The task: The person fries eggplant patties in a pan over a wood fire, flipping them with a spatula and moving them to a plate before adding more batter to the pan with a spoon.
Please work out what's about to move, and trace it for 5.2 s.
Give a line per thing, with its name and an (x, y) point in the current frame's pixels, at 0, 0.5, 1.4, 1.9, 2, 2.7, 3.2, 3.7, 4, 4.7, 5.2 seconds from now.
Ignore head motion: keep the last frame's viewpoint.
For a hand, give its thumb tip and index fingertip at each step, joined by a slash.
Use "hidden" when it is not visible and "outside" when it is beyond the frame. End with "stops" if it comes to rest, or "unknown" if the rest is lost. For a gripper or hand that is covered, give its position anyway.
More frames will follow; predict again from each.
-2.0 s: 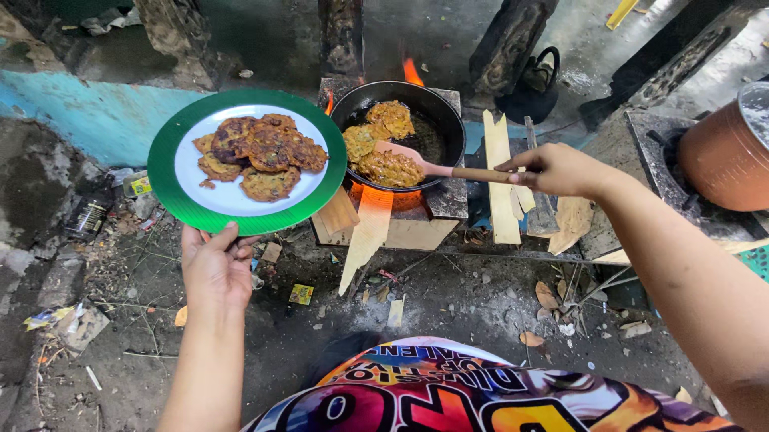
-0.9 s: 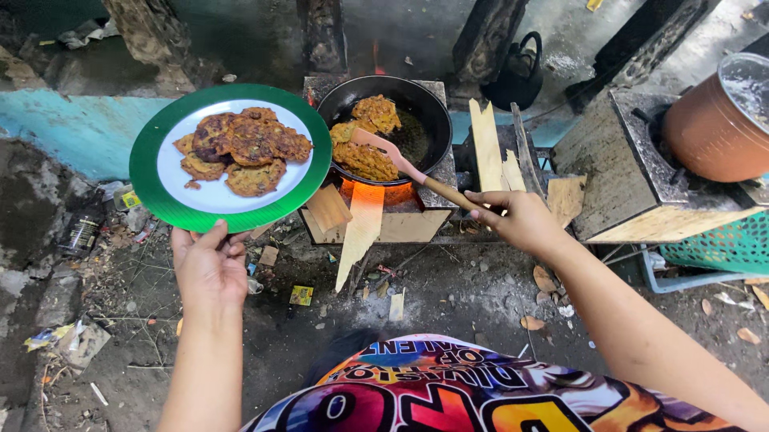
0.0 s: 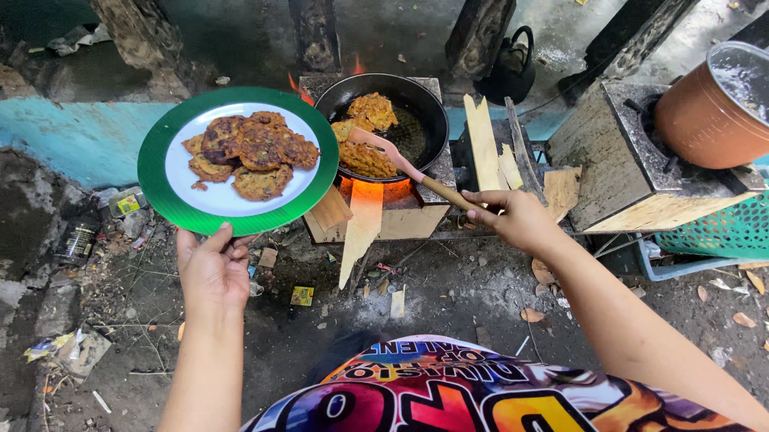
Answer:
green-rimmed white plate: (238, 160) (237, 160) (235, 157) (228, 154) (229, 155) (289, 133) (245, 144) (223, 165) (226, 169) stops
pink slotted spatula with wooden handle: (421, 178) (422, 179) (424, 180) (431, 168) (434, 151) (344, 129) (451, 104) (436, 117) (429, 114) (442, 117) (402, 138)
oblong browned eggplant patty: (367, 160) (368, 162) (367, 163) (375, 146) (377, 123) (257, 135) (218, 157) (198, 180) (202, 182) (200, 188) (201, 189)
round golden eggplant patty: (373, 112) (373, 112) (373, 112) (373, 112) (373, 112) (373, 112) (373, 112) (359, 107) (348, 116) (348, 146) (350, 143)
left hand: (229, 226)/(201, 204) (229, 225)/(199, 203) (227, 223)/(197, 199) (222, 221)/(191, 200) (224, 221)/(195, 199) (273, 187)/(252, 164) (229, 212)/(205, 189) (211, 235)/(185, 212) (213, 234)/(187, 214) (212, 240)/(187, 217) (215, 241)/(191, 219)
right hand: (468, 216)/(466, 196) (468, 217)/(466, 195) (473, 214)/(468, 196) (485, 181)/(474, 183) (491, 170)/(479, 170) (414, 155)/(401, 130) (489, 129)/(485, 119) (475, 137)/(475, 136) (474, 137)/(471, 125) (489, 138)/(487, 121) (446, 157)/(446, 144)

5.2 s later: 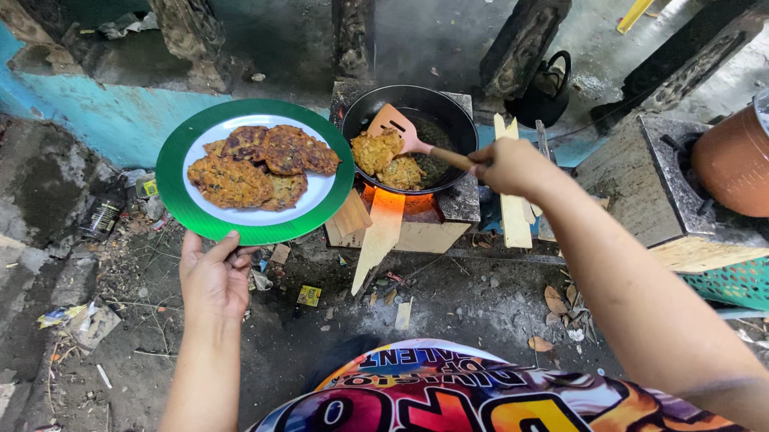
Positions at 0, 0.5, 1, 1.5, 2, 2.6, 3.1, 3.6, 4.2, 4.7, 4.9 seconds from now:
green-rimmed white plate: (255, 170) (256, 168) (261, 169) (263, 169) (264, 166) (264, 165) (327, 171) (336, 161) (259, 150) (243, 167) (248, 168)
pink slotted spatula with wooden handle: (429, 150) (422, 165) (414, 182) (418, 187) (418, 188) (425, 192) (426, 126) (413, 117) (478, 161) (440, 166) (419, 168)
oblong browned eggplant patty: (229, 182) (232, 180) (236, 180) (238, 181) (240, 178) (240, 175) (296, 174) (303, 162) (228, 162) (214, 179) (219, 180)
round golden eggplant patty: (376, 150) (379, 153) (378, 148) (383, 157) (383, 157) (389, 158) (380, 85) (348, 109) (263, 97) (246, 115) (251, 116)
round pale golden eggplant patty: (401, 173) (401, 173) (401, 173) (401, 173) (401, 173) (401, 173) (401, 173) (401, 173) (401, 173) (376, 155) (376, 157)
left hand: (237, 234)/(216, 210) (239, 232)/(216, 208) (241, 231)/(221, 210) (246, 233)/(227, 210) (246, 230)/(226, 205) (245, 228)/(223, 203) (283, 228)/(265, 193) (289, 217)/(276, 184) (228, 222)/(207, 192) (217, 236)/(195, 210) (221, 236)/(199, 209)
right hand: (472, 174)/(472, 160) (456, 195)/(453, 187) (449, 216)/(447, 204) (452, 224)/(453, 208) (453, 227)/(453, 212) (466, 222)/(462, 216) (476, 167)/(471, 154) (469, 180)/(467, 143) (513, 194)/(514, 181) (480, 196)/(480, 181) (455, 198)/(457, 182)

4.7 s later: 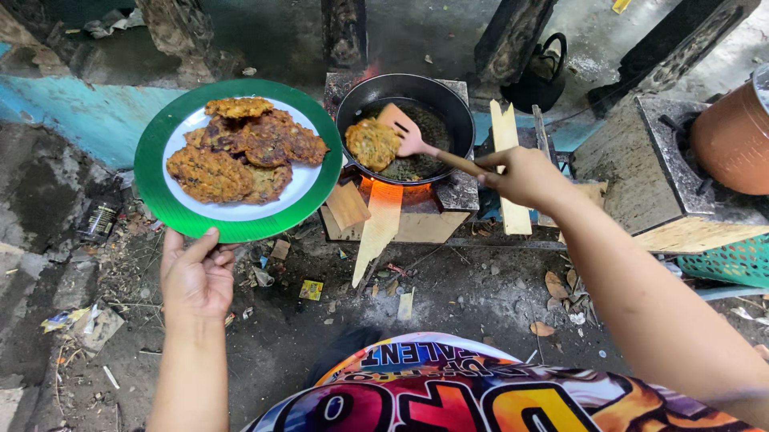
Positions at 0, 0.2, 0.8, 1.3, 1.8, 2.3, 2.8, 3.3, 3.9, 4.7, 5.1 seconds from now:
green-rimmed white plate: (238, 161) (244, 162) (251, 159) (258, 155) (255, 152) (254, 150) (281, 148) (389, 157) (389, 130) (248, 155) (246, 155)
pink slotted spatula with wooden handle: (437, 152) (416, 155) (427, 172) (426, 176) (423, 178) (424, 182) (446, 134) (460, 89) (516, 54) (480, 162) (433, 174)
oblong browned eggplant patty: (209, 174) (215, 176) (222, 171) (229, 167) (225, 165) (225, 161) (255, 158) (355, 150) (356, 136) (221, 172) (219, 173)
round golden eggplant patty: (238, 108) (244, 110) (253, 108) (261, 103) (258, 100) (257, 98) (289, 100) (419, 107) (419, 87) (263, 105) (260, 105)
round pale golden eggplant patty: (373, 143) (372, 145) (382, 151) (383, 152) (381, 152) (382, 153) (401, 96) (400, 55) (380, 72) (217, 106) (214, 105)
left hand: (216, 231)/(192, 206) (219, 232)/(196, 206) (227, 228)/(205, 201) (233, 223)/(212, 199) (229, 221)/(209, 197) (229, 218)/(209, 193) (253, 209)/(230, 175) (325, 194)/(320, 159) (330, 186)/(321, 149) (214, 228)/(190, 194) (214, 230)/(191, 199)
right hand: (479, 181)/(478, 166) (454, 184)/(455, 168) (464, 211)/(466, 191) (462, 215)/(465, 196) (462, 219)/(464, 199) (465, 218)/(465, 203) (495, 174)/(489, 165) (509, 141)/(512, 108) (556, 137)/(569, 101) (548, 175)/(538, 156) (492, 180)/(482, 175)

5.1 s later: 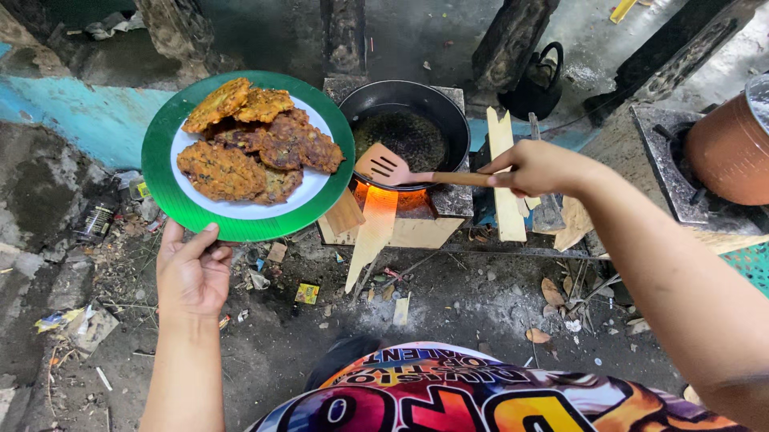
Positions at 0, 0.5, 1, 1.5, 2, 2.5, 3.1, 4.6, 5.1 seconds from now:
green-rimmed white plate: (248, 155) (242, 160) (310, 142) (329, 104) outside outside hidden hidden hidden
pink slotted spatula with wooden handle: (433, 178) (437, 176) (434, 111) (483, 61) (549, 48) (542, 63) (517, 102) outside outside
oblong browned eggplant patty: (221, 172) (216, 175) (284, 149) (299, 113) outside outside hidden hidden hidden
round golden eggplant patty: (263, 106) (257, 111) (315, 96) (345, 52) outside hidden hidden hidden hidden
round pale golden eggplant patty: (217, 104) (212, 110) (286, 91) (303, 50) outside hidden hidden hidden hidden
left hand: (214, 228)/(192, 197) (211, 229)/(190, 199) (273, 199)/(256, 169) (285, 159)/(273, 133) outside outside outside outside (762, 139)/(753, 150)
right hand: (490, 185)/(481, 181) (497, 183)/(488, 184) (512, 139)/(501, 115) (536, 129)/(535, 101) (573, 126)/(569, 108) (558, 138)/(551, 128) (536, 181)/(548, 159) outside outside

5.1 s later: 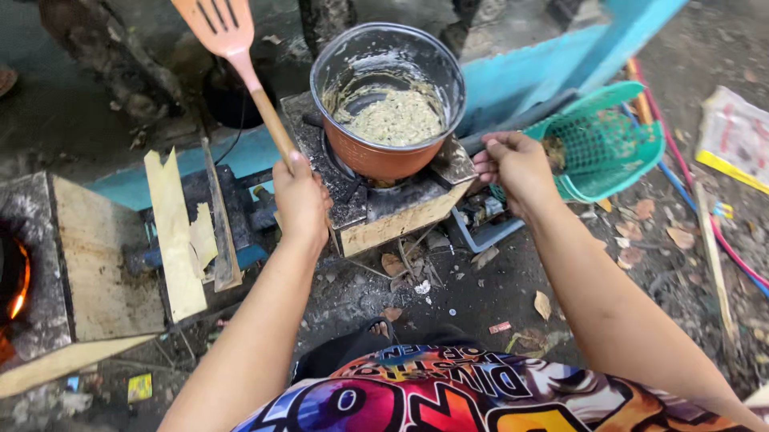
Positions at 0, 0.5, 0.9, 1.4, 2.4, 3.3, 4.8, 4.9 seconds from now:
pink slotted spatula with wooden handle: (256, 90) (245, 155) (200, 218) (201, 193) (157, 186) stops
copper-colored pot of batter: (388, 98) (403, 85) (411, 81) (418, 63) (381, 78) outside outside outside
metal spoon: hidden hidden (456, 131) (456, 131) (423, 142) (240, 413) outside outside
left hand: (297, 154)/(305, 164) (293, 201)/(290, 212) (242, 246)/(235, 259) (239, 227)/(224, 240) (363, 145)/(354, 140) outside outside outside
right hand: (492, 139)/(483, 137) (470, 90)/(465, 104) (495, 76)/(486, 91) (513, 67)/(498, 78) (448, 87)/(448, 60) (182, 369)/(180, 375) (36, 298)/(26, 297) (50, 291)/(41, 290)

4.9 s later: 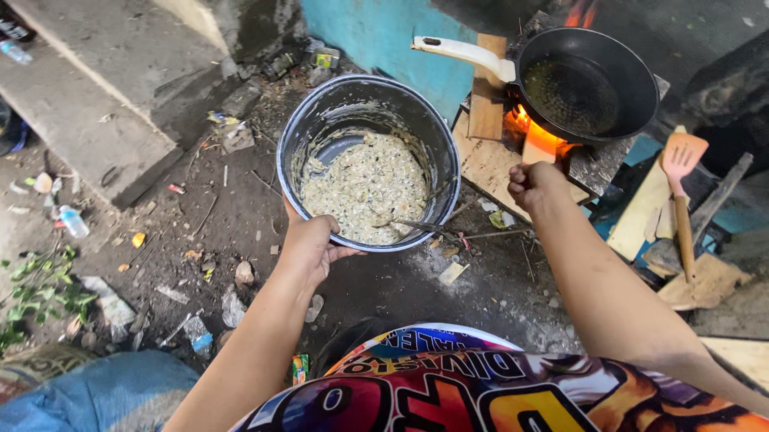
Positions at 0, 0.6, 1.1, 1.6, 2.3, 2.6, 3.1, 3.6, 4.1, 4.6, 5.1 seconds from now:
copper-colored pot of batter: (368, 163) (390, 160) (418, 168) (531, 235) (634, 310) (640, 313) (622, 311) (619, 307) (630, 286) (643, 282) (641, 295)
metal spoon: (411, 223) (420, 224) (438, 233) (517, 295) (565, 337) (563, 334) (555, 324) (565, 318) (606, 285) (618, 252) (574, 227)
long pale strip of firewood: (540, 146) (548, 152) (552, 151) (626, 218) (626, 218) (626, 218) (626, 218) (626, 218) hidden hidden hidden
left hand: (336, 227)/(298, 179) (349, 218)/(314, 168) (374, 225)/(344, 171) (472, 280)/(450, 209) (558, 345)/(541, 262) (562, 347)/(546, 263) (545, 342)/(520, 257) (544, 345)/(521, 257) (547, 341)/(525, 255) (550, 335)/(524, 251) (547, 333)/(529, 252)
right hand: (520, 172)/(522, 168) (537, 179)/(534, 178) (560, 166)/(556, 172) (581, 272)/(579, 261) (646, 372)/(642, 364) (615, 383)/(630, 384) (631, 382)/(631, 374) (658, 373)/(649, 361) (721, 357)/(709, 350) (717, 329)/(703, 313) (649, 284)/(632, 256)

